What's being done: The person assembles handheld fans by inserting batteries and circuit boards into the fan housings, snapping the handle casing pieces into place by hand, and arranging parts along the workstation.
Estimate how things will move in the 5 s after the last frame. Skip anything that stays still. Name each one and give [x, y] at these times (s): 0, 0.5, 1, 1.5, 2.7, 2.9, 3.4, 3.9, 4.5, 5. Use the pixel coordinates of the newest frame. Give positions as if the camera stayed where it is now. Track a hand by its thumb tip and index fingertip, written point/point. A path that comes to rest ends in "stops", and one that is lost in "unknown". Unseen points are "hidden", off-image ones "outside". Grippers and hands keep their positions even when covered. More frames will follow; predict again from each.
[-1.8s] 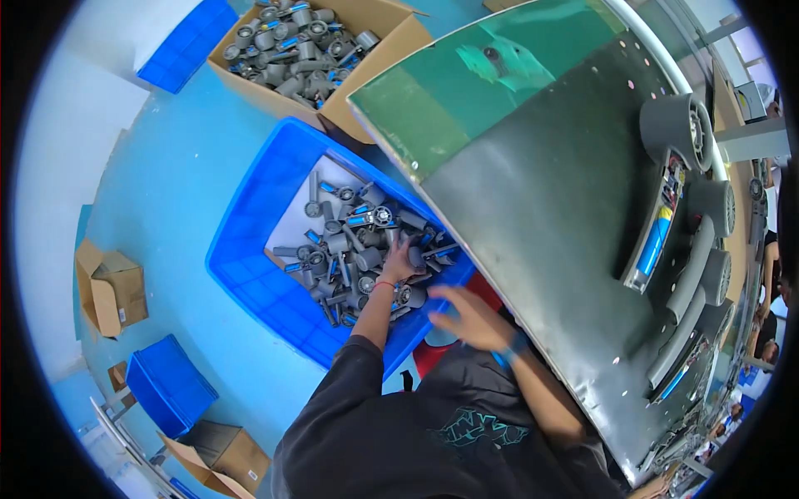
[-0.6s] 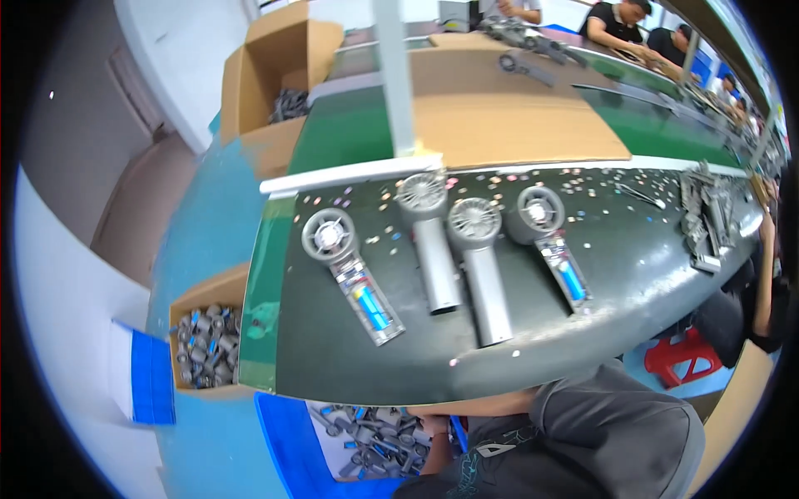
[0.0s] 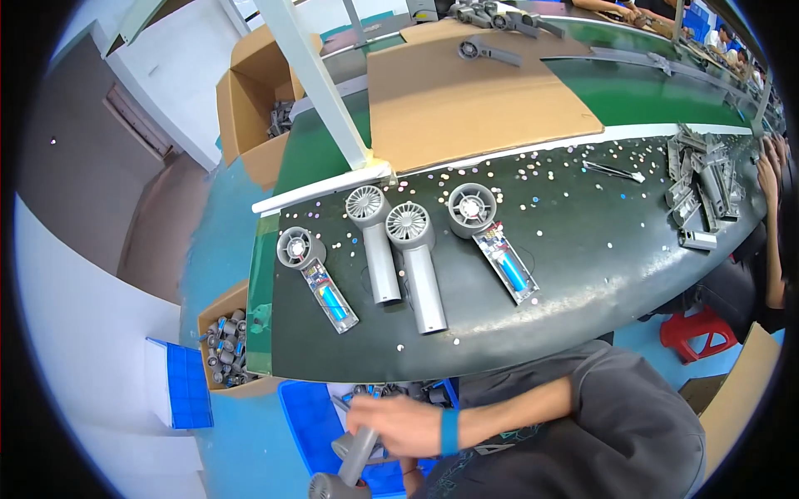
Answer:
gray handheld fan: [343, 477] [589, 206] [572, 246] [569, 210] hidden hidden [484, 242] [564, 272] [556, 278] [543, 266]
gray handheld fan: [352, 443] [523, 164] [543, 173] stops
bunch of gray handheld fans: hidden [220, 426] [330, 303] hidden hidden hidden hidden hidden hidden [340, 293]
left hand: [419, 431]/[402, 421] [273, 453]/[220, 428] [304, 344]/[318, 315] [411, 332]/[403, 281] [544, 292]/[562, 283] [570, 271]/[584, 256] [497, 290]/[493, 258] [524, 296]/[545, 243] [513, 294]/[529, 258] [536, 287]/[539, 245]
right hand: [386, 432]/[360, 427] [596, 201]/[593, 186] [593, 239]/[589, 223] [595, 214]/[592, 199] [542, 204]/[538, 186] [535, 220]/[529, 208] [541, 242]/[532, 232] [613, 298]/[612, 303] [655, 150]/[657, 119] [646, 242]/[652, 195]

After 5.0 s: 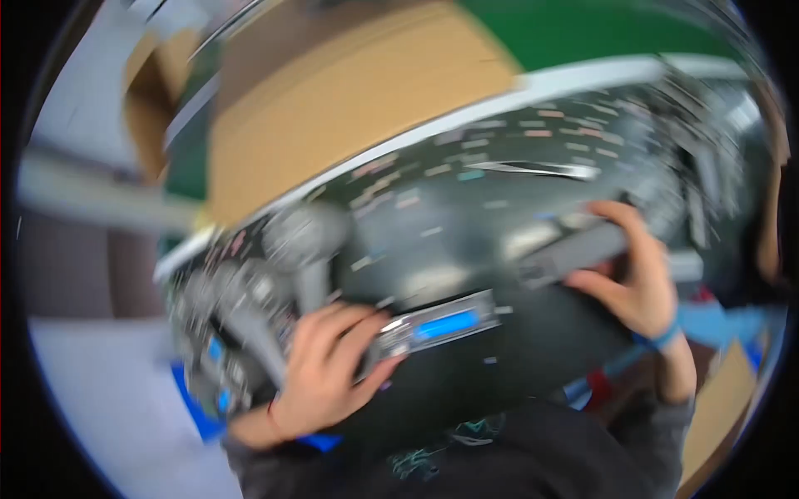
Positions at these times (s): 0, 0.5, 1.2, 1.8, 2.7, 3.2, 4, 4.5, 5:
gray handheld fan: [393, 338] [399, 345] [412, 330] [414, 330] [397, 345] [388, 352] [394, 355] [400, 358] [413, 400]
gray handle cover: [574, 253] [526, 238] stops
metal tweezers: [534, 168] [534, 168] [534, 168] [534, 168] [534, 168] [534, 168] [534, 168] [505, 170] [451, 365]
left hand: [390, 358]/[378, 320] [402, 365]/[380, 335] [423, 347]/[394, 329] [421, 338]/[397, 326] [400, 381]/[379, 330] [397, 376]/[364, 311] [396, 378]/[371, 314] [392, 379]/[378, 342] [408, 417]/[402, 367]
right hand: [572, 277]/[589, 204] [450, 340]/[428, 316] [478, 327]/[470, 315] [486, 311]/[465, 289] [453, 328]/[428, 308] [423, 348]/[386, 337] [428, 354]/[394, 346] [520, 185]/[505, 163] [465, 361]/[419, 342]

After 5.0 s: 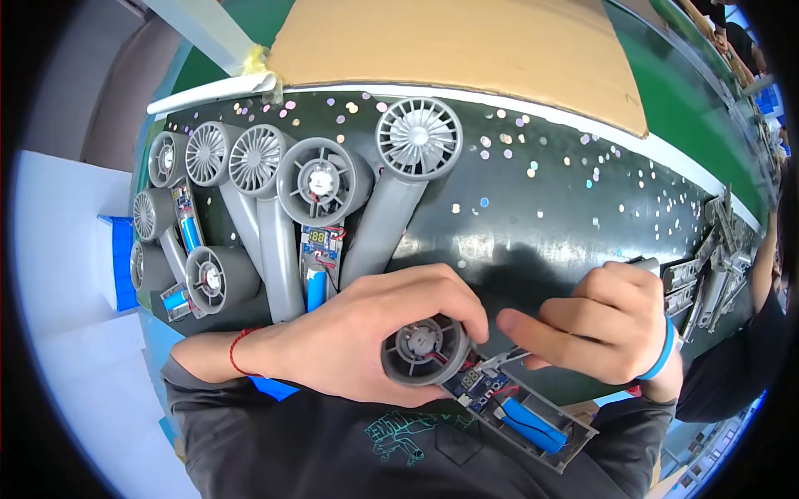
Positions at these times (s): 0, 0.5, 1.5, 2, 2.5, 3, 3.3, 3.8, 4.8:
gray handheld fan: [468, 378] [468, 377] [462, 370] [458, 337] [437, 338] [439, 346] [438, 351] [448, 349] [459, 332]
gray handle cover: [640, 268] [640, 268] [640, 268] [624, 287] [518, 346] [518, 346] [507, 342] [530, 357] [523, 350]
metal tweezers: [522, 353] [523, 353] [502, 351] [614, 234] stops
left hand: [443, 393]/[482, 340] [441, 397]/[490, 328] [439, 385]/[485, 364] [420, 345]/[448, 325] [428, 350]/[468, 314] [433, 364]/[463, 319] [434, 364]/[464, 321] [430, 360]/[465, 335] [466, 363]/[483, 290]
right hand: [526, 353]/[511, 319] [530, 355]/[514, 320] [531, 347]/[528, 333] [619, 308]/[625, 261] [503, 373]/[510, 323] [511, 378]/[510, 334] [500, 374]/[501, 331] [509, 395]/[511, 334] [511, 378]/[519, 333]

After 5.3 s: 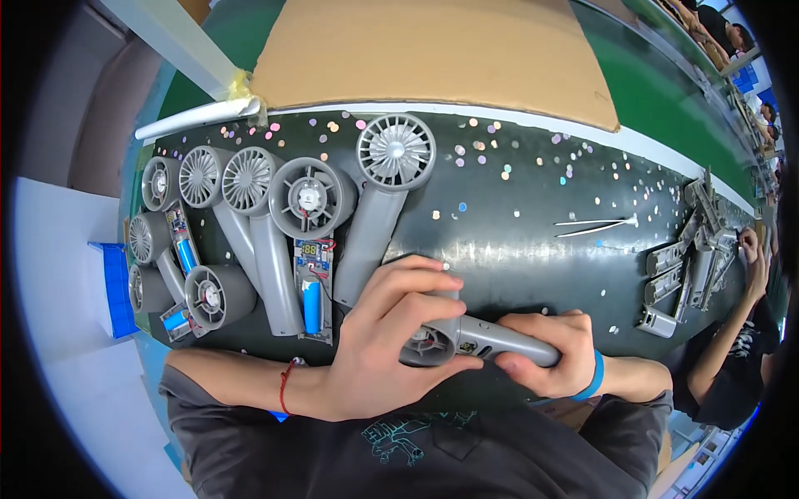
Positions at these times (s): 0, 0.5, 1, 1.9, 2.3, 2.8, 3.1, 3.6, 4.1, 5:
gray handheld fan: [459, 338] [668, 286] [540, 274] outside stops
gray handheld fan: [385, 190] [385, 190] [385, 190] [385, 190] [473, 280] [449, 338] [445, 375] [454, 328] [461, 327] [442, 334]
gray handle cover: [506, 343] [590, 268] hidden hidden hidden hidden hidden hidden hidden hidden
left hand: [470, 356]/[458, 309] [469, 354]/[487, 316] [495, 355]/[497, 274] [467, 348]/[504, 315] [450, 323]/[480, 294] [446, 353]/[441, 343] [444, 386]/[439, 377] [476, 351]/[457, 330] [456, 344]/[462, 331] [421, 360]/[445, 305]
right hand: [495, 360]/[502, 327] [641, 392]/[717, 258] [516, 352]/[555, 187] outside [530, 295]/[493, 309] [513, 356]/[511, 342] [507, 390]/[510, 379] [517, 340]/[525, 317] [533, 335]/[523, 318] [512, 348]/[506, 319]

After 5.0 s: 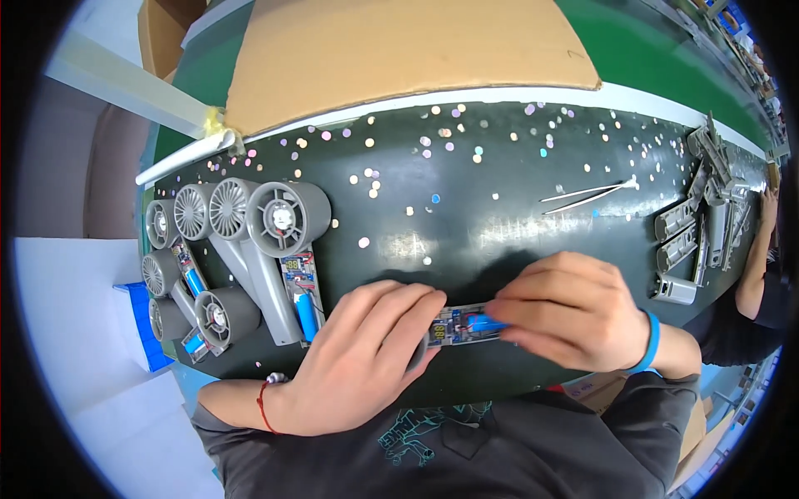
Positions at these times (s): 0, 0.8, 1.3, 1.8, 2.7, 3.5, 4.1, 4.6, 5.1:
gray handheld fan: [431, 327] [443, 329] [441, 328] [400, 322] [455, 312] [438, 317] [434, 331] [445, 326] [412, 323]
gray handle cover: [674, 291] [674, 291] [674, 291] [674, 291] [667, 295] [504, 321] [513, 323] [566, 232] [574, 236]
left hand: [422, 353]/[431, 297] [440, 338]/[458, 301] [438, 340]/[453, 296] [408, 341]/[418, 292] [432, 334]/[450, 309] [427, 336]/[456, 286] [436, 347]/[456, 296] [430, 345]/[440, 323] [420, 333]/[439, 289]
right hand: [510, 334]/[496, 306] [466, 339]/[452, 305] [465, 335]/[453, 313] [444, 338]/[435, 319] [675, 322]/[681, 292] [526, 343]/[515, 305] [527, 354]/[523, 315] [572, 286]/[576, 235] [461, 344]/[444, 312]

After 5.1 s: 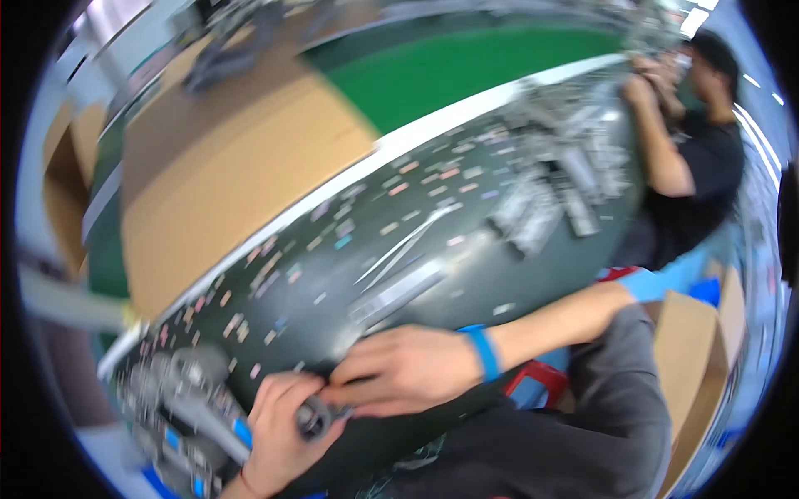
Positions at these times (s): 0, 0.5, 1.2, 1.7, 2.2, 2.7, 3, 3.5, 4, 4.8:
gray handheld fan: [335, 412] [327, 411] [322, 395] [354, 401] [351, 406] [351, 410] [346, 414] [349, 415] [341, 400] [342, 403]
gray handle cover: [397, 293] [397, 293] [390, 296] [386, 297] [440, 329] [397, 399] [388, 401] stops
left hand: [342, 417]/[320, 383] [330, 408]/[311, 382] [318, 403]/[305, 380] [352, 417]/[338, 381] [346, 417]/[337, 387] [371, 430]/[338, 382] [367, 430]/[338, 390] [364, 428]/[344, 391] [355, 423]/[332, 387] [366, 418]/[341, 390]
right hand: [366, 414]/[333, 398] [357, 420]/[330, 404] [379, 374]/[347, 342] [443, 311]/[417, 287] [478, 335]/[472, 322] [429, 414]/[404, 391] [420, 413]/[394, 394] [415, 415]/[395, 391] [419, 408]/[402, 372] [413, 404]/[393, 369]

